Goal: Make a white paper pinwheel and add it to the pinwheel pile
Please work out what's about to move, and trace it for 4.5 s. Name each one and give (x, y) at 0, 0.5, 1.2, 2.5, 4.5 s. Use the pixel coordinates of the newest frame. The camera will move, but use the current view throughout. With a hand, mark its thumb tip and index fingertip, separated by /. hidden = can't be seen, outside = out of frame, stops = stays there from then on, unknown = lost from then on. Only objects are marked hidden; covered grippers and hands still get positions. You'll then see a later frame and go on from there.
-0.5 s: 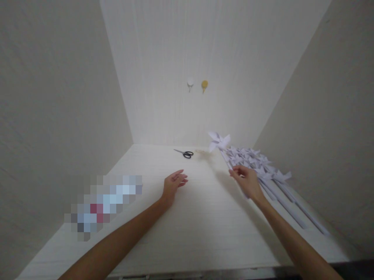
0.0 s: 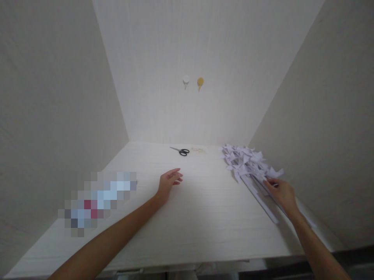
black-handled scissors: (181, 151) (181, 151) (181, 151) (185, 151) (212, 153)
left hand: (180, 174)/(181, 170) (181, 176)/(182, 172) (184, 180)/(186, 178) (186, 186)/(190, 185) (187, 186)/(191, 186)
right hand: (265, 181)/(266, 183) (265, 187)/(266, 189) (194, 158)/(195, 157) (188, 157)/(191, 154) (209, 154)/(216, 154)

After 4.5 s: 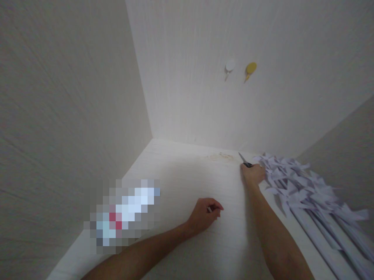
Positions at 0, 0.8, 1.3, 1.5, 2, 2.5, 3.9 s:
left hand: (218, 210)/(223, 211) (215, 207)/(220, 206) (175, 247)/(188, 237) (111, 245)/(115, 229) (115, 246)/(119, 222) (117, 239)/(119, 222) (117, 241)/(120, 222)
right hand: (243, 164)/(250, 165) (223, 199)/(226, 210) (221, 200)/(226, 209) (219, 201)/(224, 210) (218, 201)/(223, 210) stops

